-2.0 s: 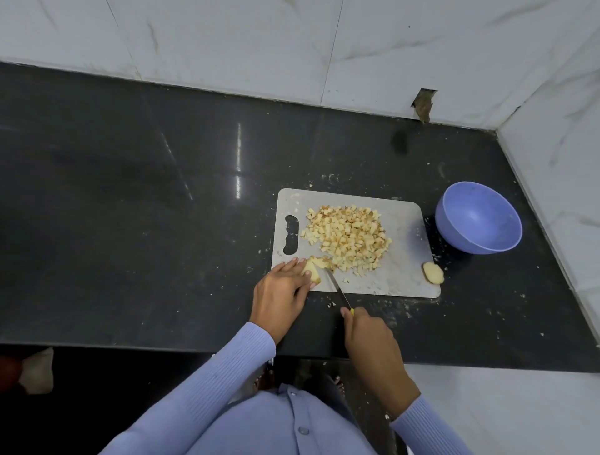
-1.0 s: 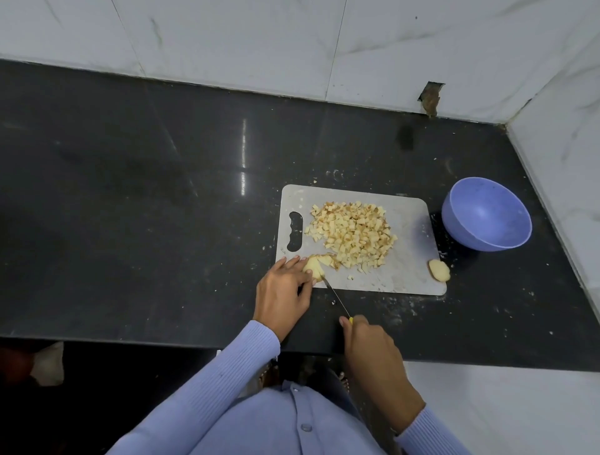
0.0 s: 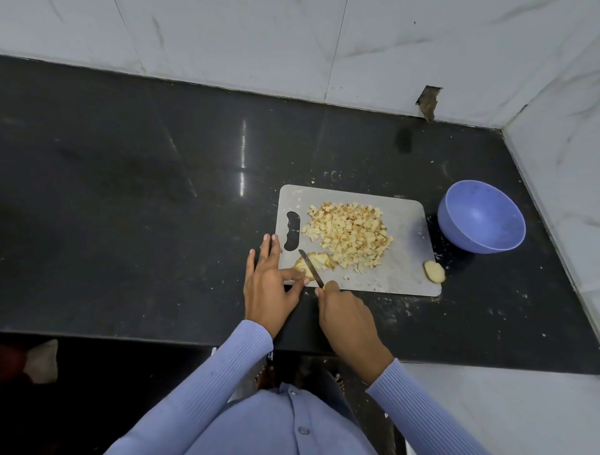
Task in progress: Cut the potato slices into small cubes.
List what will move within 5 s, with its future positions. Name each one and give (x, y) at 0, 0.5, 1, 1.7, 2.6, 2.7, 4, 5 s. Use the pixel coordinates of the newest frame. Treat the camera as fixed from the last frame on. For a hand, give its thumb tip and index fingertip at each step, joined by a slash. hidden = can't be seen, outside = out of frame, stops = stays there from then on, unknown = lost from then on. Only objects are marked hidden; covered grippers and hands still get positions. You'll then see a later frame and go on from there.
yellow-handled knife: (321, 284) (333, 307) (341, 308) (315, 289) (327, 307) (332, 308) (343, 235) (385, 212)
pale potato slice: (310, 265) (313, 264) (314, 263) (312, 265) (312, 264) (311, 263) (327, 251) hidden
left hand: (304, 277)/(303, 274) (301, 282)/(304, 278) (301, 282)/(305, 278) (296, 280)/(289, 270) (296, 275)/(292, 272) (296, 276)/(292, 274) (306, 257)/(317, 242) (337, 233)/(351, 225)
right hand: (317, 285)/(324, 292) (330, 310)/(337, 318) (338, 312)/(346, 325) (313, 292)/(321, 295) (325, 314)/(334, 324) (329, 315)/(339, 325) (334, 254)/(347, 248) (373, 230)/(379, 228)

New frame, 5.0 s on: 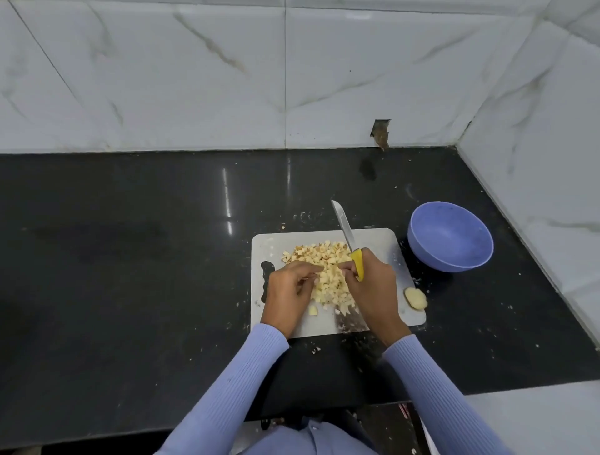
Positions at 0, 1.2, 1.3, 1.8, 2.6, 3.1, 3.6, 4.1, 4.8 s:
yellow-handled knife: (353, 249) (448, 289) (441, 287) (363, 287) (316, 320) (313, 324) (334, 340) (323, 330) (329, 337)
oval potato end slice with skin: (415, 298) hidden hidden (305, 309) (286, 317) (284, 315) stops
left hand: (311, 277)/(322, 267) (417, 292)/(410, 294) (416, 280)/(405, 288) (303, 296)/(293, 303) (287, 326)/(283, 320) (289, 332)/(284, 327) (290, 330)/(285, 326) (288, 328)/(283, 325) (287, 325)/(282, 325)
right hand: (346, 268)/(351, 266) (437, 304)/(444, 305) (431, 302)/(437, 305) (359, 306)/(364, 306) (315, 324)/(323, 328) (310, 329)/(323, 334) (332, 347)/(345, 352) (321, 331)/(333, 339) (326, 341)/(336, 341)

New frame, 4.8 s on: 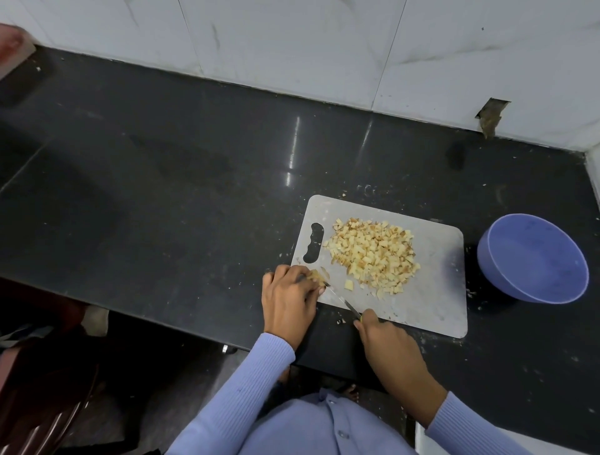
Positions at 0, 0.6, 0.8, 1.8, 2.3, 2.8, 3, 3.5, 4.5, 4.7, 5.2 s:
yellow-handled knife: (357, 315) (343, 302) (339, 299) (356, 315) (339, 302) (365, 318) (356, 314) (336, 306) (387, 311) (394, 306) (367, 314)
left hand: (319, 290)/(315, 288) (317, 290)/(314, 289) (315, 291)/(314, 291) (315, 291)/(311, 292) (312, 292)/(309, 289) (312, 292)/(309, 291) (313, 291)/(309, 288) (310, 289)/(306, 287) (311, 287)/(316, 254) (313, 285)/(329, 269) (322, 291)/(324, 291)
right hand: (353, 318)/(362, 321) (340, 302)/(351, 311) (337, 299)/(346, 306) (352, 317)/(363, 330) (335, 303)/(346, 311) (362, 321)/(372, 330) (351, 315)/(364, 329) (332, 306)/(344, 313) (381, 315)/(397, 338) (388, 309)/(397, 332) (360, 317)/(368, 343)

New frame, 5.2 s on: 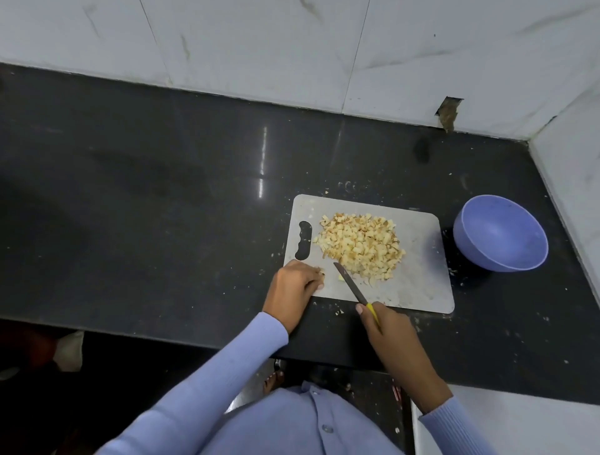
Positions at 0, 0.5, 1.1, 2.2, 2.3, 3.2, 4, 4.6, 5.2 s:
yellow-handled knife: (364, 301) (344, 300) (350, 296) (339, 304) (335, 303) (340, 306) (335, 316) (328, 301) (338, 320)
left hand: (317, 285)/(319, 285) (311, 283)/(316, 273) (314, 287)/(318, 277) (311, 285)/(315, 281) (311, 285)/(316, 280) (311, 285)/(313, 282) (311, 279)/(308, 289) (308, 279)/(304, 273) (307, 277)/(305, 283)
right hand: (358, 304)/(368, 328) (339, 300)/(343, 324) (346, 298)/(351, 321) (337, 304)/(340, 322) (331, 302)/(335, 319) (336, 305)/(340, 326) (333, 317)/(338, 326) (323, 299)/(329, 317) (334, 322)/(341, 332)

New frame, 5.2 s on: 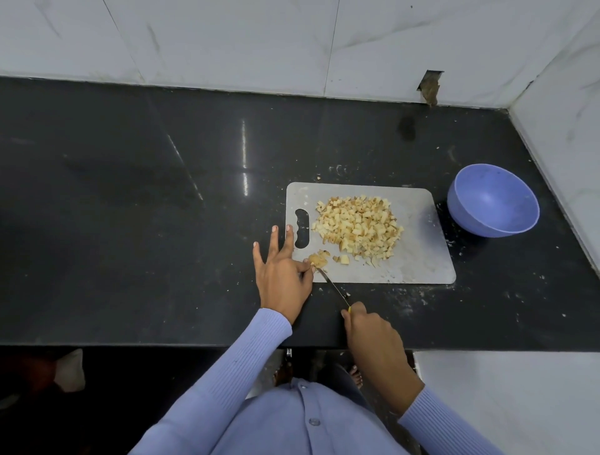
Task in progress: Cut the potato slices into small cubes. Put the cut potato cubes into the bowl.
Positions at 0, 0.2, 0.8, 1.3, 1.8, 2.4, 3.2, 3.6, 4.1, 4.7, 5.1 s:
yellow-handled knife: (346, 302) (352, 308) (336, 291) (349, 301) (392, 299) (449, 246) (468, 215) stops
oval potato end slice with skin: (318, 260) (317, 260) (319, 259) (319, 259) (320, 261) (332, 251) (330, 250) hidden hidden hidden hidden
left hand: (310, 264)/(309, 270) (311, 264)/(308, 267) (310, 269)/(309, 270) (311, 264)/(307, 274) (312, 270)/(312, 247) (325, 252)/(327, 245) (328, 277)/(325, 247) (342, 247)/(343, 240) (360, 228)/(365, 221) (358, 224)/(364, 216) (337, 231)/(345, 216)
right hand: (343, 305)/(350, 313) (347, 306)/(356, 320) (331, 289)/(342, 301) (344, 301)/(354, 311) (378, 297)/(387, 316) (436, 262)/(441, 251) (364, 265)/(348, 256) (379, 226)/(365, 222) (410, 219)/(403, 212) (425, 234)/(415, 227) (403, 221)/(398, 215)

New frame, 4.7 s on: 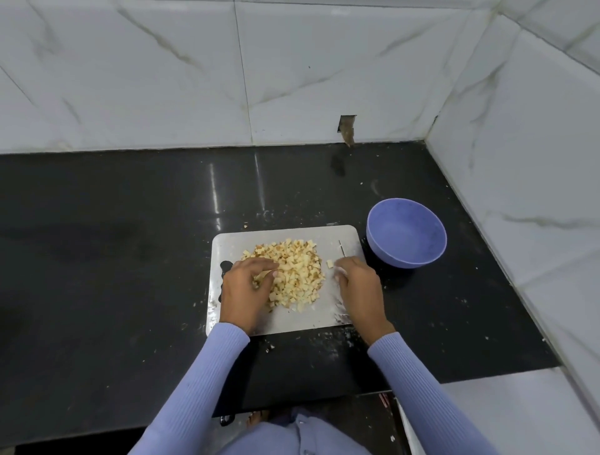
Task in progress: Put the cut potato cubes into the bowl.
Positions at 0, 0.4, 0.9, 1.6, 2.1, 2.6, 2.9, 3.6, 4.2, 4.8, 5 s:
pile of diced potato cubes: (292, 271) (292, 271) (292, 271) (278, 270) (290, 273) (299, 273) (292, 273) (297, 276) (283, 282) (291, 282) (297, 277)
left hand: (274, 273)/(279, 264) (254, 282)/(259, 267) (261, 316)/(259, 309) (273, 294)/(266, 241) (277, 291)/(276, 251) (286, 270)/(292, 254) (279, 269)/(283, 246) (268, 266)/(277, 251) (242, 266)/(254, 251) (250, 279)/(253, 263) (275, 262)/(273, 252)
right hand: (346, 273)/(337, 266) (323, 262)/(316, 257) (297, 277)/(289, 269) (295, 277)/(287, 249) (310, 264)/(302, 259) (315, 266)/(307, 256) (280, 284)/(289, 236) (307, 256)/(301, 247) (275, 273)/(269, 251) (293, 256)/(284, 255) (308, 252)/(301, 244)

